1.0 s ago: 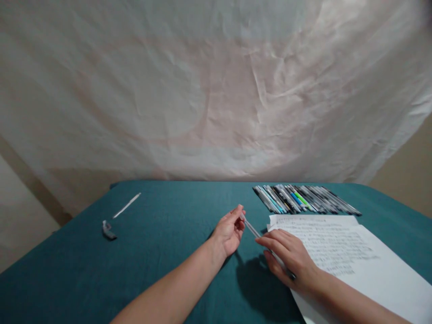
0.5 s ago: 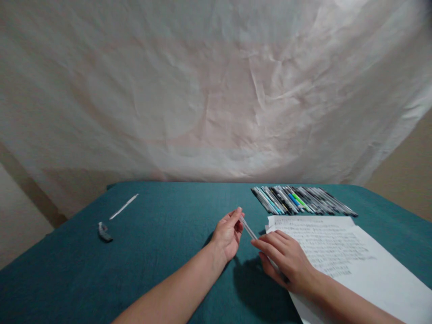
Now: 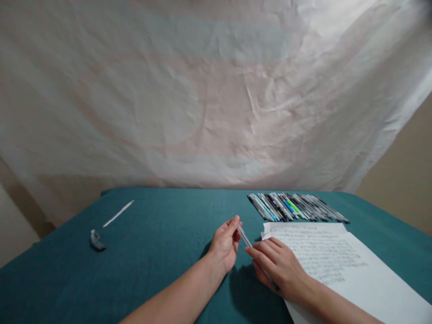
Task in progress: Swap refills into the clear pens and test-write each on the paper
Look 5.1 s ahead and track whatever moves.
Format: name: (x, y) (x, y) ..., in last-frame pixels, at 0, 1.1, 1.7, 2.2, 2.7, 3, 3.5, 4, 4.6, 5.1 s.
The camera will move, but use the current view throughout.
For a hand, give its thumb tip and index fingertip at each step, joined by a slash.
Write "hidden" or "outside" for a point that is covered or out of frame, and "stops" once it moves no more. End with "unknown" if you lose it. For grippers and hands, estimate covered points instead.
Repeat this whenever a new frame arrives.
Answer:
clear pen: (258, 257) (258, 208) (252, 206) (253, 206) (253, 206) (253, 206) (253, 206) hidden hidden hidden
bunch of pens with a green one: (275, 207) (275, 207) (275, 207) (275, 207) (275, 207) (279, 202) (272, 202) (273, 204) (275, 205) (260, 220)
sheets of paper with handwriting: (339, 271) (339, 271) (339, 271) (388, 297) (385, 292) stops
left hand: (239, 217)/(237, 222) (253, 230)/(255, 230) (281, 284)/(283, 258) (277, 263)/(281, 255) (275, 263)/(278, 257) (273, 264)/(277, 257) (272, 267)/(276, 261) (270, 269)/(276, 262) (269, 269)/(275, 261) (252, 224)/(248, 220)
right hand: (258, 262)/(247, 254) (257, 211)/(252, 208) (264, 208)/(257, 206) (291, 235)/(296, 246) (271, 202)/(285, 197) (266, 199)/(284, 197) (253, 203)/(269, 192) (259, 206)/(271, 195) (268, 211)/(268, 196) (252, 221)/(251, 209)

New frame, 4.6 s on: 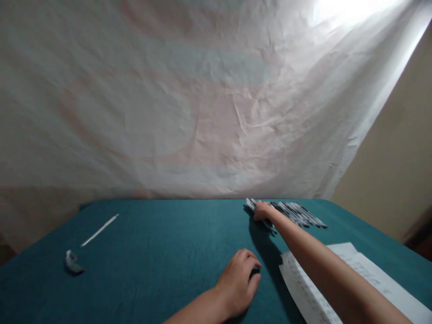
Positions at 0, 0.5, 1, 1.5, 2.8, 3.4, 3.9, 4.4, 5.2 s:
bunch of pens with a green one: (261, 216) (248, 229) (201, 256) (134, 233) (132, 240) (126, 237) (125, 234) (119, 242) (119, 242)
bunch of gray and black pens: (300, 214) (300, 214) (300, 214) (300, 214) (300, 214) (300, 214) (293, 213) (289, 211) (296, 219)
left hand: (259, 279)/(264, 270) (242, 235)/(238, 231) (208, 228)/(212, 236) (152, 224)/(150, 222) (152, 230)/(130, 215) (143, 233)/(146, 217) (156, 226)/(151, 212) (222, 249)/(224, 243) (221, 255)/(224, 247)
right hand: (257, 221)/(256, 206) (242, 232)/(240, 220) (204, 269)/(199, 234) (229, 277)/(222, 252) (253, 257)/(246, 245) (260, 235)/(255, 228) (290, 208)/(302, 203) (279, 206)/(298, 199) (286, 216)/(287, 213)

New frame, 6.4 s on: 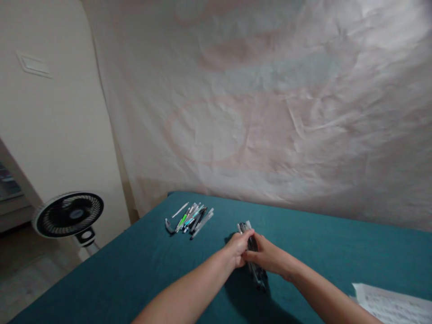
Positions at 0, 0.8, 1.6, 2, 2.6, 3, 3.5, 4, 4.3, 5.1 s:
bunch of gray and black pens: (252, 254) (203, 218) (202, 221) stops
white pen: hidden hidden (214, 227) (214, 224) (214, 229) (240, 245) (233, 251) stops
small clear pen cap: hidden hidden (222, 215) (223, 218) (224, 222) (247, 218) (242, 229) (243, 229) (245, 225) (235, 215)
left hand: (254, 230)/(259, 240) (215, 212)/(209, 208) (250, 250)/(251, 244) (228, 230)/(230, 224) (214, 227)/(217, 223) (246, 237)/(249, 234) (243, 232)/(247, 236) (242, 233)/(242, 237) (243, 233)/(245, 236) (236, 232)/(239, 230)
right hand: (243, 254)/(240, 240) (264, 273)/(259, 257) (266, 275)/(256, 270) (264, 273)/(254, 271) (264, 275)/(254, 273) (253, 222)/(246, 230) (244, 223)/(241, 229) (244, 225)/(242, 235) (246, 224)/(242, 232) (235, 214)/(236, 215)

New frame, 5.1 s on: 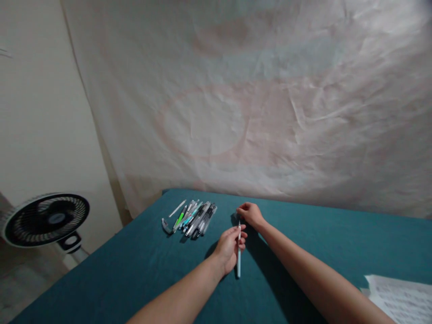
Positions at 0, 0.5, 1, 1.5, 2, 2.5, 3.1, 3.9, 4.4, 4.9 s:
right hand: (238, 210)/(238, 211) (236, 209)/(234, 208) (233, 215)/(229, 207) (239, 210)/(238, 217) (243, 217)/(244, 226) (245, 216)/(243, 224) stops

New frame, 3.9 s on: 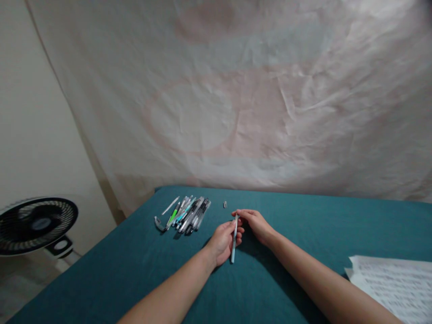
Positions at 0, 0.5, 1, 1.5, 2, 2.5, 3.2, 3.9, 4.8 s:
white pen: (234, 239) (234, 240) (235, 240) (235, 239) (232, 239) (223, 234) stops
small pen tip cone: (237, 214) (237, 214) (237, 214) (238, 211) (240, 205) (226, 211) hidden hidden hidden
left hand: (237, 221)/(241, 223) (237, 221)/(241, 222) (237, 222)/(241, 223) (238, 222)/(241, 218) (234, 222)/(235, 218) (221, 218)/(221, 216) stops
right hand: (238, 211)/(234, 216) (237, 212)/(235, 216) (238, 211)/(237, 216) (239, 208)/(238, 212) (239, 204)/(238, 209) (225, 210)/(227, 214) (227, 211)/(226, 212) (226, 212)/(226, 214) (224, 206)/(225, 214)

